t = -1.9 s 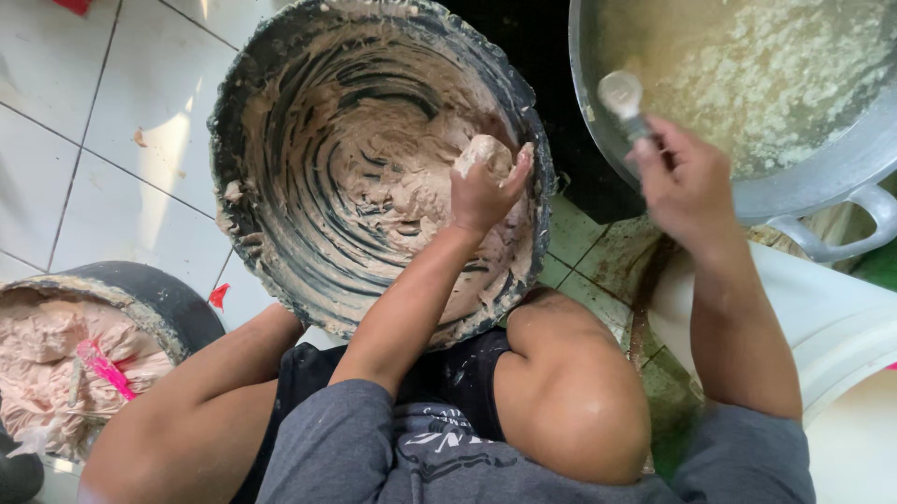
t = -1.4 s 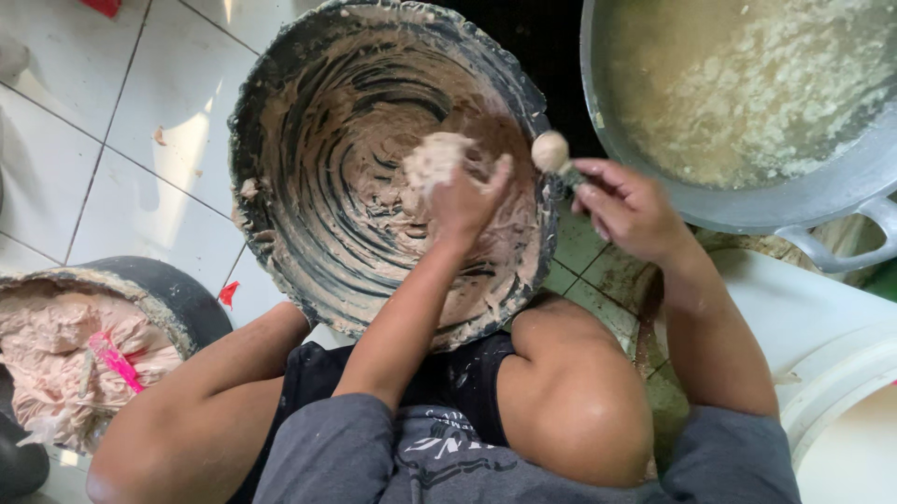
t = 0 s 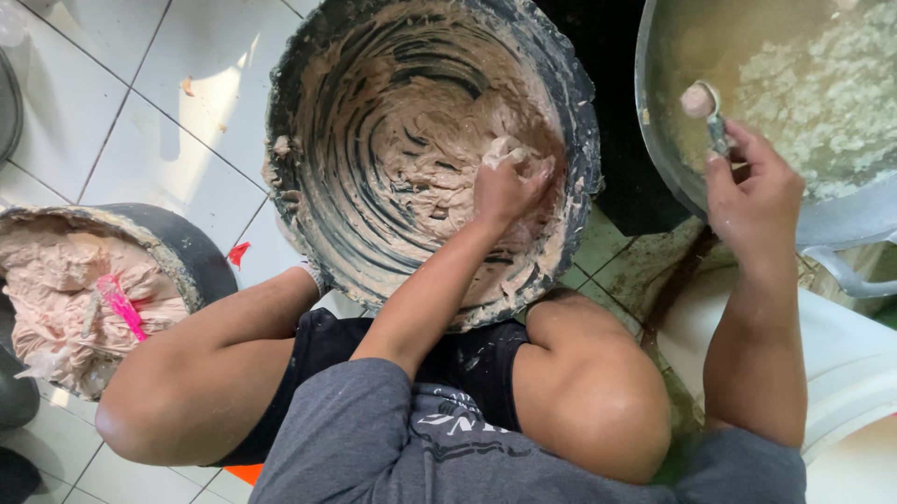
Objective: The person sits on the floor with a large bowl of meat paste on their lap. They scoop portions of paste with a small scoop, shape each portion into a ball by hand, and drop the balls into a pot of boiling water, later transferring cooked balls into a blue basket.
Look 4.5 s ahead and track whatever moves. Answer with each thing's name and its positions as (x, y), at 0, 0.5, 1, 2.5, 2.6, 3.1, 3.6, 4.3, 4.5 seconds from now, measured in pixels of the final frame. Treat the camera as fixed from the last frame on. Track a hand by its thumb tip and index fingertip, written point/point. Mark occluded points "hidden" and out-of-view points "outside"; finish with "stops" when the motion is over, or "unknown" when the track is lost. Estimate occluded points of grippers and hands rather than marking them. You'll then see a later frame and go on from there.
small metal scoop: (712, 118) (568, 188) (734, 117) (588, 192) (575, 195) (673, 142) (574, 196) (687, 99) (720, 97)
handful of pink meat paste: (510, 157) (529, 164) (426, 112) (519, 175) (520, 173) (503, 169) (525, 171) (494, 175) (506, 167)
left hand: (550, 159)/(529, 160) (558, 180)/(552, 167) (463, 91)/(422, 90) (561, 186)/(542, 176) (560, 191)/(546, 181) (540, 174)/(522, 153) (567, 196)/(550, 183) (519, 184)/(489, 173) (547, 173)/(532, 192)
right hand: (714, 153)/(730, 119) (587, 217)/(578, 185) (742, 158)/(750, 132) (611, 225)/(612, 197) (593, 224)/(593, 193) (678, 179)/(692, 145) (595, 224)/(590, 193) (697, 134)/(708, 107) (711, 137)/(724, 126)

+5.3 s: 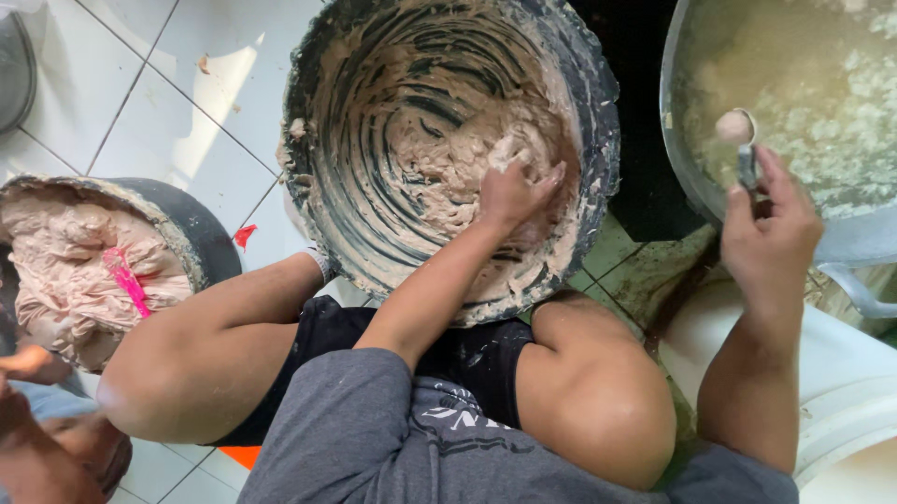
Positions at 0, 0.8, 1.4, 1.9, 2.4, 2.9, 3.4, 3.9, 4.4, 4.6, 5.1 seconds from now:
small metal scoop: (746, 147) (680, 162) (760, 140) (606, 185) (701, 110) (591, 185) (738, 123) (629, 177) (686, 160) (748, 151) (593, 204)
handful of pink meat paste: (510, 155) (452, 66) (505, 194) (541, 160) (509, 159) (540, 160) (474, 144) (545, 160) (507, 151) (524, 161) (555, 170)
left hand: (561, 164)/(533, 165) (493, 90)/(487, 42) (524, 199)/(495, 201) (579, 182)/(553, 181) (545, 176)/(514, 162) (581, 186)/(561, 168) (523, 149)/(485, 136) (588, 176)/(567, 174) (564, 173)/(533, 173) (566, 173)/(546, 173) (586, 195)/(579, 180)
right hand: (737, 185)/(759, 148) (671, 201)/(687, 156) (756, 176)/(772, 144) (622, 223)/(622, 183) (696, 148)/(709, 111) (611, 220)/(607, 187) (735, 162)/(746, 133) (650, 212)/(648, 188) (687, 203)/(693, 167) (749, 183)/(763, 156) (609, 234)/(603, 202)

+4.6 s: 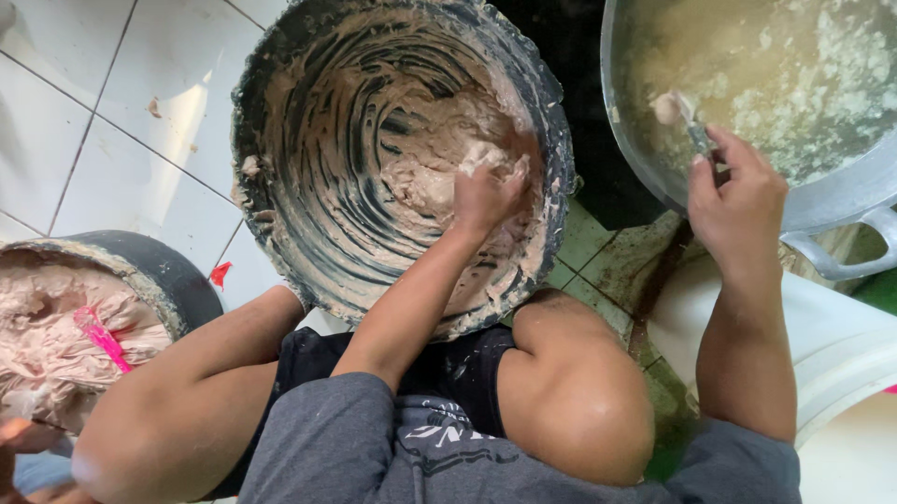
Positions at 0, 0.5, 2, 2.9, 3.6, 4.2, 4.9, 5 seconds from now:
small metal scoop: (692, 125) (555, 194) (655, 141) (624, 113) (569, 170) (671, 122) (612, 156) (654, 133)
handful of pink meat paste: (485, 160) (515, 165) (477, 168) (404, 165) (506, 163) (481, 163) (451, 166) (471, 175)
left hand: (527, 167)/(508, 168) (548, 186)/(539, 172) (516, 169)/(495, 164) (461, 146)/(425, 145) (548, 173)/(527, 165) (521, 162)/(503, 164) (511, 169)/(479, 163) (516, 168)/(484, 165)
right hand: (698, 156)/(707, 128) (574, 222)/(564, 191) (665, 176)/(671, 138) (627, 151)/(623, 118) (593, 202)/(590, 170) (679, 155)/(691, 119) (630, 194)/(624, 158) (661, 169)/(669, 131)

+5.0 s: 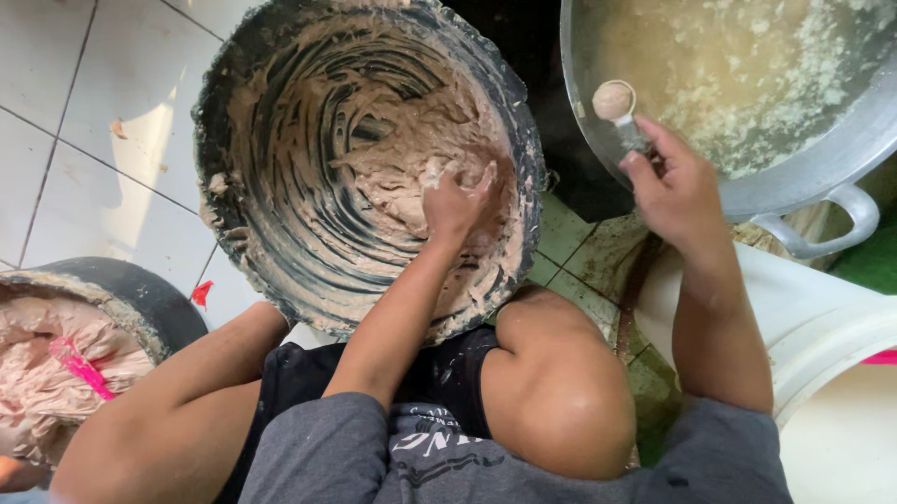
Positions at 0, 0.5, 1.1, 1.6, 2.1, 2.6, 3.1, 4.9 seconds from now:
small metal scoop: (624, 120) (530, 184) (620, 65) (580, 135) (571, 132) (620, 92) (525, 134) hidden
handful of pink meat paste: (448, 174) (484, 169) (439, 181) (481, 151) (459, 127) (478, 139) (475, 127) (623, 224)
left hand: (492, 164)/(461, 163) (520, 176)/(504, 170) (455, 166)/(434, 170) (527, 152)/(510, 160) (514, 152)/(490, 129) (518, 135)/(502, 141) (515, 144)/(494, 130) (665, 270)/(663, 231)
right hand: (632, 156)/(638, 118) (554, 209)/(542, 177) (625, 105)/(633, 61) (606, 156)/(594, 139) (593, 155)/(579, 134) (628, 126)/(627, 103) (549, 159)/(530, 137) outside

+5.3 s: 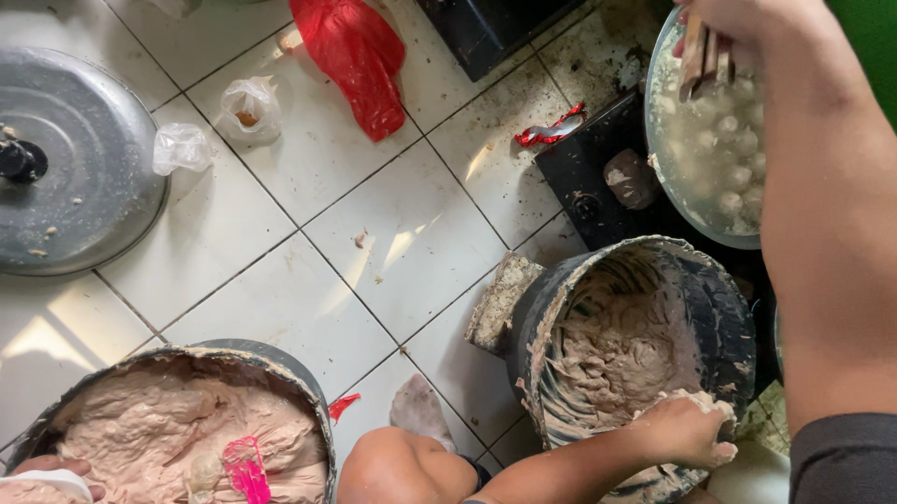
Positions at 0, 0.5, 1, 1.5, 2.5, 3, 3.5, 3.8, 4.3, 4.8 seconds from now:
small metal scoop: hidden hidden hidden hidden hidden hidden hidden (786, 132) (725, 290) (741, 321)
ladle with a wooden handle: (704, 42) (713, 59) (706, 56) (734, 48) hidden hidden (592, 68) (592, 68) (592, 68) hidden
handful of pink meat paste: (697, 409) (709, 409) (706, 405) (709, 410) (679, 398) (651, 394) (650, 362) (588, 337) (547, 325) (558, 322)
left hand: (748, 456)/(733, 418) (758, 457)/(743, 421) (756, 455)/(739, 422) (759, 462)/(739, 426) (732, 446)/(708, 428) (712, 433)/(690, 420) (693, 392)/(675, 362) (628, 363)/(609, 330) (571, 307)/(550, 319) (598, 323)/(571, 329)
right hand: outside/(678, 2) (705, 25)/outside (700, 0)/(705, 26) (720, 20)/outside unknown

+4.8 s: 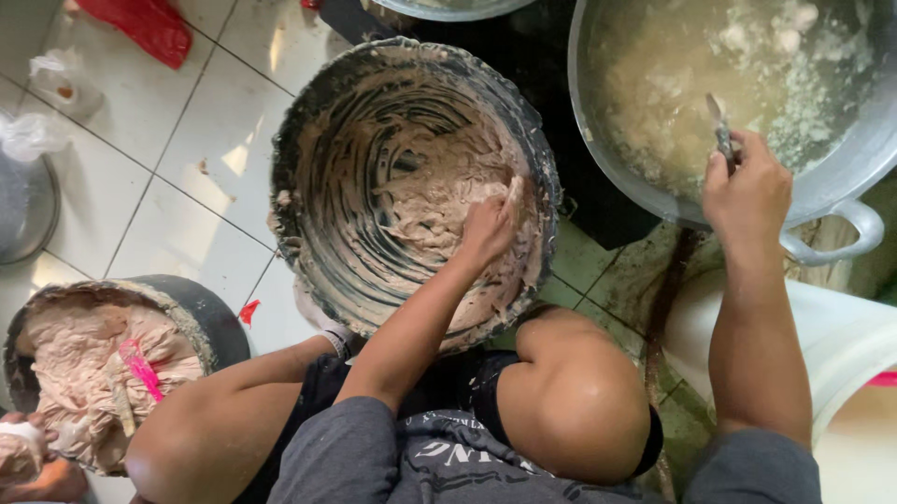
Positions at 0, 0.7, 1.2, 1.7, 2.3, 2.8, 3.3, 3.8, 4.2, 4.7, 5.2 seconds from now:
small metal scoop: (720, 125) (566, 212) (588, 202) (597, 185) (556, 206) (609, 165) (685, 134) (629, 153) (544, 225) (675, 173) (551, 234)
handful of pink meat paste: (493, 196) (480, 197) (493, 207) (423, 180) (498, 204) (473, 203) (443, 179) (502, 182) (507, 206) (484, 211) (510, 211)
left hand: (532, 183)/(518, 200) (522, 214)/(500, 199) (528, 208)/(512, 211) (488, 186)/(455, 174) (535, 207)/(517, 203) (521, 207)/(498, 201) (497, 168)/(475, 170) (543, 183)/(524, 190) (541, 225)/(528, 208) (521, 213)/(508, 211) (546, 226)/(532, 202)
right hand: (714, 157)/(724, 137) (591, 232)/(579, 206) (611, 226)/(603, 201) (612, 215)/(604, 186) (581, 231)/(574, 202) (615, 204)/(616, 169) (685, 165)/(695, 143) (641, 184)/(636, 164) (564, 245)/(553, 218) (671, 200)/(681, 174) (573, 252)/(560, 230)

